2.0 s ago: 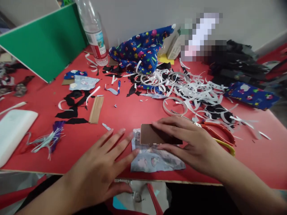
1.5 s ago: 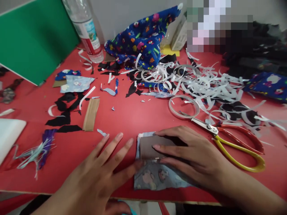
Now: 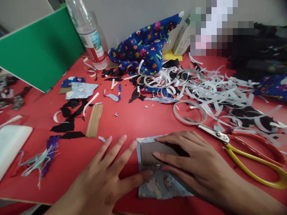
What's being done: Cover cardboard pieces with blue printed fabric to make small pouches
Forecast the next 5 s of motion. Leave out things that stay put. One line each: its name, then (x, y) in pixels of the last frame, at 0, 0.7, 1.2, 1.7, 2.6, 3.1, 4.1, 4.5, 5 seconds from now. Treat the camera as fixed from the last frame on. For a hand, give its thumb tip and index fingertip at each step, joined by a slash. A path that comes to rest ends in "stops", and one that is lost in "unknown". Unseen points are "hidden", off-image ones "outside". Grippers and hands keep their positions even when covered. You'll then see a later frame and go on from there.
brown cardboard rectangle: (161, 153) (166, 153) (165, 151) (166, 151) (139, 118) (198, 174) (211, 164) (168, 154) (165, 155)
pale blue printed fabric piece: (162, 174) (162, 174) (162, 174) (162, 174) (162, 174) (162, 174) (175, 179) (164, 175) (164, 175)
left hand: (128, 198)/(151, 170) (155, 160)/(161, 146) (153, 161)/(159, 144) (156, 160)/(162, 146) (126, 140)/(119, 122) (156, 172)/(187, 165) (158, 214)/(164, 170) (137, 191)/(159, 171) (130, 172)/(156, 169)
right hand: (165, 161)/(153, 155) (165, 166)/(165, 131) (210, 140)/(204, 125) (210, 137)/(197, 124) (185, 159)/(186, 148) (227, 190)/(217, 156) (228, 200)/(222, 165) (185, 166)/(167, 155) (181, 164)/(164, 151)

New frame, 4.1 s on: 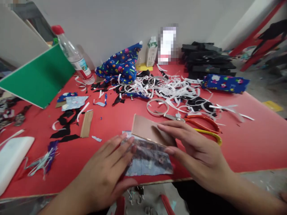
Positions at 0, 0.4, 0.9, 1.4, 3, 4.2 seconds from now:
brown cardboard rectangle: (152, 131) (141, 138) (140, 140) (141, 141) (139, 139) (135, 142)
pale blue printed fabric piece: (148, 155) (140, 154) stops
left hand: (138, 182)/(139, 150) (125, 175)/(137, 152) (120, 162)/(136, 153) (120, 161)/(136, 152) (124, 177)/(130, 145) (134, 166)/(125, 131)
right hand: (162, 149)/(154, 129) (152, 144)/(140, 138) (152, 144)/(137, 136) (149, 143)/(138, 140) (142, 170)/(135, 145) (134, 149)/(129, 139)

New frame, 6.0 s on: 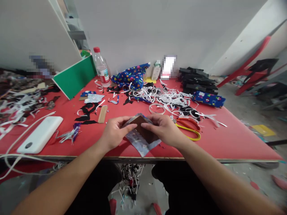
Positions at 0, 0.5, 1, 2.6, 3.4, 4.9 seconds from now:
brown cardboard rectangle: (143, 129) (152, 138) (150, 117) (130, 106) (127, 104) (130, 106)
pale blue printed fabric piece: (141, 139) (145, 145) (149, 126) (131, 106) (128, 104) (133, 104)
yellow and red handled scissors: (182, 125) (182, 125) (182, 125) (185, 118) (195, 115) (163, 138)
thin roll of double-sided tape: (157, 109) (157, 109) (157, 109) (157, 109) (169, 95) (159, 106)
left hand: (137, 124)/(136, 118) (143, 129)/(153, 126) (143, 115)/(137, 115) (141, 112)/(138, 110) (140, 110)/(137, 108) (143, 111)/(140, 105)
right hand: (140, 125)/(141, 125) (150, 132)/(148, 119) (152, 124)/(152, 117) (184, 119)/(191, 117) (189, 125)/(194, 121) (159, 143)/(163, 151)

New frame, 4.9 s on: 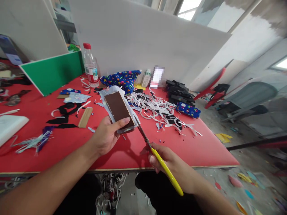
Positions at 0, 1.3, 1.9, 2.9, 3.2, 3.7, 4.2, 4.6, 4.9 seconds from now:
brown cardboard rectangle: (119, 111) (121, 113) (119, 112) (127, 118) (130, 122) (133, 124) (135, 128) (132, 132) (131, 134)
pale blue printed fabric piece: (122, 109) (124, 112) (123, 111) (129, 117) (132, 120) (134, 122) (136, 125) (134, 129) (133, 131)
yellow and red handled scissors: (150, 148) (150, 148) (149, 148) (152, 145) (155, 145) (157, 144) (156, 147) (153, 148) (152, 148)
left hand: (133, 118)/(130, 111) (134, 122)/(134, 115) (133, 121)/(131, 106) (141, 129)/(140, 121) (143, 135)/(144, 128) (145, 138)/(146, 132) (140, 125)/(139, 123) (139, 121)/(135, 118) (138, 121)/(135, 119)
right hand: (148, 155)/(150, 162) (148, 153)/(148, 165) (145, 156)/(146, 165) (147, 148)/(148, 159) (152, 151)/(147, 158) (155, 150)/(150, 159) (154, 153)/(147, 160) (151, 153)/(147, 164) (148, 152)/(146, 162)

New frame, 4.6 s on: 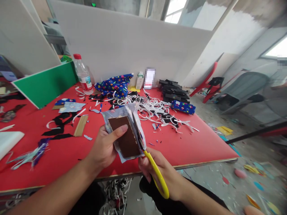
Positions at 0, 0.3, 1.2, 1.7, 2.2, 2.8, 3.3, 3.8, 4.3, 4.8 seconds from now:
brown cardboard rectangle: (124, 137) (123, 139) (124, 145) (123, 133) (120, 137) (141, 133) hidden hidden hidden hidden
pale blue printed fabric piece: (126, 133) (125, 136) (123, 143) (122, 131) (119, 136) (139, 132) (141, 147) stops
yellow and red handled scissors: (144, 150) (144, 151) (147, 148) (152, 132) (167, 136) (182, 140) stops
thin roll of double-sided tape: (143, 115) (143, 115) (143, 115) (143, 115) (143, 115) (143, 115) (143, 115) (143, 115) (142, 115) (133, 125)
left hand: (129, 125)/(127, 122) (129, 125)/(127, 123) (133, 131)/(130, 132) (129, 124)/(125, 123) (125, 126)/(123, 125) (134, 131)/(129, 129) (140, 161)/(144, 144) (140, 182)/(144, 144) (145, 185)/(144, 145) (128, 125)/(129, 124)
right hand: (142, 156)/(142, 167) (140, 156)/(142, 166) (141, 154)/(147, 164) (142, 134)/(147, 143) (174, 140)/(169, 135) (156, 129)/(159, 135) (146, 138)/(144, 135) (147, 157)/(144, 150) (143, 118)/(143, 119) (138, 138)/(135, 139)

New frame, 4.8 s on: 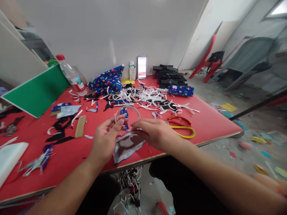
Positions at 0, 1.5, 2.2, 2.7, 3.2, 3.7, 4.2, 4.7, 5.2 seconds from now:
brown cardboard rectangle: hidden (137, 138) (140, 128) (137, 133) (131, 132) (133, 133) (132, 128) (134, 130) (132, 129)
pale blue printed fabric piece: (128, 146) (138, 137) (141, 130) (139, 134) (131, 134) (133, 135) (132, 130) stops
thin roll of double-sided tape: (128, 118) (153, 114) (156, 118) (151, 127) (145, 137) (147, 135) (154, 134) (155, 130) hidden
left hand: (121, 118)/(124, 118) (141, 140)/(133, 125) (138, 121)/(127, 114) (133, 120)/(130, 123) (132, 119)/(134, 121) (134, 121)/(137, 122) (123, 117)/(126, 119) (125, 118)/(124, 124) (118, 115)/(119, 123)
right hand: (134, 129)/(133, 131) (151, 107)/(151, 107) (144, 122)/(148, 95) (152, 116)/(145, 110) (130, 125)/(133, 127) (133, 123)/(133, 127) (141, 121)/(139, 124) (141, 119)/(142, 124) (145, 118)/(143, 116)

